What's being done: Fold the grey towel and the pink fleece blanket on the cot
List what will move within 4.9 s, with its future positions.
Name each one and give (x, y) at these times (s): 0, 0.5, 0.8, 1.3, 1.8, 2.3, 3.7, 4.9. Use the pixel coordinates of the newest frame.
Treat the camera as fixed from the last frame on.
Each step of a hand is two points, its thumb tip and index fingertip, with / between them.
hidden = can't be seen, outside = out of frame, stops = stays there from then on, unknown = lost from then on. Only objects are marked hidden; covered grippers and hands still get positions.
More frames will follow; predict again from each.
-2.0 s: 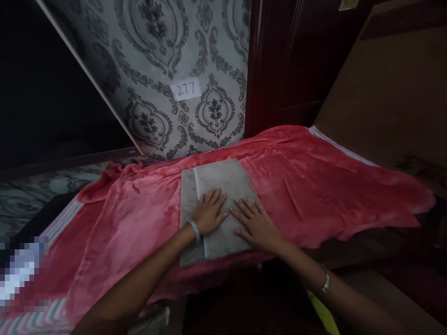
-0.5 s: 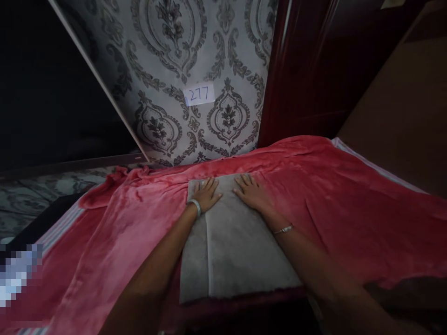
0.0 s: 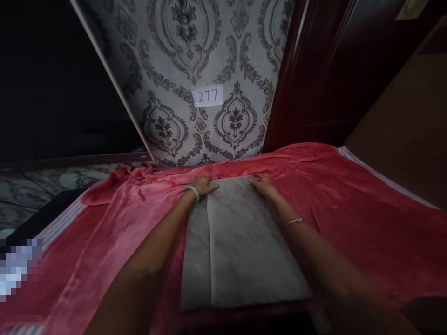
grey towel: (236, 240) (238, 240) (237, 244) (238, 262) (320, 130) (243, 258) (240, 263) (236, 259)
left hand: (217, 188)/(212, 185) (216, 189)/(212, 184) (215, 183)/(212, 175) (206, 189)/(206, 183) (214, 82)/(205, 73) (178, 260)/(183, 250) (182, 237)/(168, 223) (185, 285)/(183, 268)
right hand: (249, 180)/(250, 175) (242, 177)/(246, 176) (246, 178)/(248, 174) (254, 185)/(253, 177) (349, 55)/(337, 50) (248, 334)/(221, 319) (212, 312)/(201, 285) (278, 191)/(274, 193)

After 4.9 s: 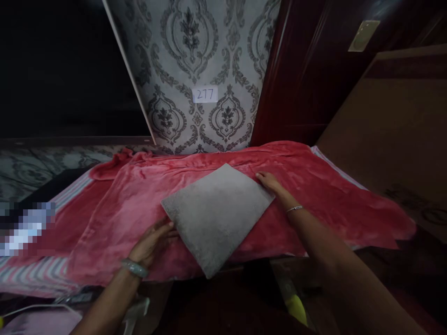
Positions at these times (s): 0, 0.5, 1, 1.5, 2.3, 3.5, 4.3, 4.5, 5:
grey towel: (218, 214) (219, 212) (208, 195) (205, 209) stops
left hand: (180, 226)/(178, 219) (189, 216)/(185, 212) (159, 184)/(158, 174) (169, 187)/(168, 176) (190, 192)/(186, 185) (173, 191)/(174, 183) (179, 222)/(178, 207) (164, 213)/(158, 201) (170, 204)/(167, 202)
right hand: (256, 175)/(254, 178) (244, 178)/(245, 176) (247, 181)/(243, 181) (228, 182)/(226, 172) (231, 182)/(234, 176) (240, 186)/(245, 179) (250, 216)/(254, 203) (251, 204)/(253, 193) (241, 192)/(239, 192)

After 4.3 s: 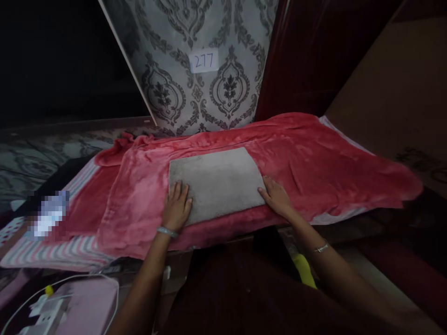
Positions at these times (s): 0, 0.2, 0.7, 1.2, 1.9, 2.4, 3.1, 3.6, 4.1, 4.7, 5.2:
grey towel: (215, 184) (216, 185) (217, 187) (217, 185) (225, 166) (222, 183) (224, 181) (223, 179) (219, 192) (211, 190) (254, 153)
left hand: (191, 199)/(188, 186) (176, 192)/(168, 181) (181, 182)/(177, 182) (182, 180)/(180, 181) (199, 119)/(204, 112) (181, 173)/(175, 167) (196, 190)/(195, 189) unknown
right hand: (260, 189)/(262, 177) (260, 178)/(260, 168) (249, 166)/(247, 167) (246, 163)/(245, 166) (264, 185)/(261, 178) (269, 170)/(268, 165) (253, 179)/(251, 179) (254, 180)/(248, 179) (258, 187)/(255, 187) (246, 176)/(242, 177) (296, 162)/(287, 159)

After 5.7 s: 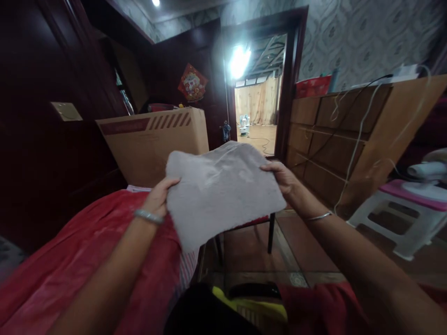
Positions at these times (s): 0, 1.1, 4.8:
grey towel: (223, 191) (258, 180) hidden
left hand: (187, 175)/(188, 169) (223, 169)/(214, 164) unknown
right hand: (258, 171)/(248, 164) (283, 164)/(280, 156) unknown

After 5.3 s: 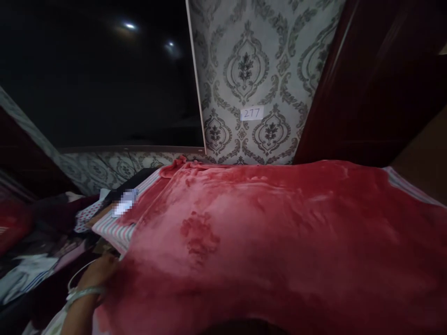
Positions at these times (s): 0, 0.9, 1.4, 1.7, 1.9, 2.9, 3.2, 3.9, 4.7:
pink fleece blanket: hidden (251, 207) (247, 203) (249, 202) (248, 203) (243, 201) (251, 202) (268, 193) (274, 197)

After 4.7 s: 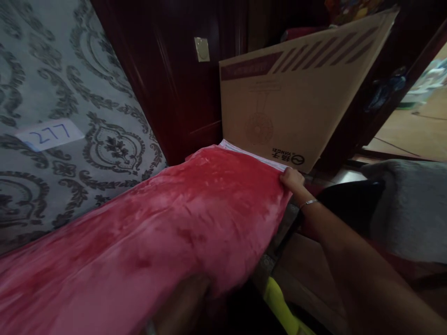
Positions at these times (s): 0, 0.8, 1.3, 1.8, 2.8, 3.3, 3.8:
pink fleece blanket: (157, 242) (181, 221) (187, 217) (186, 216) (195, 206) (186, 218) (173, 224)
left hand: (211, 285)/(205, 297) (165, 218)/(170, 210) (150, 184)/(151, 185) (149, 181)/(150, 180) (185, 191)/(183, 182) (187, 196)/(186, 187) (166, 262)/(170, 240)
right hand: (282, 176)/(284, 175) (235, 156)/(234, 157) (217, 151)/(220, 152) (220, 153)/(221, 154) (220, 155)/(220, 152) (276, 168)/(276, 170) (270, 176)/(272, 175)

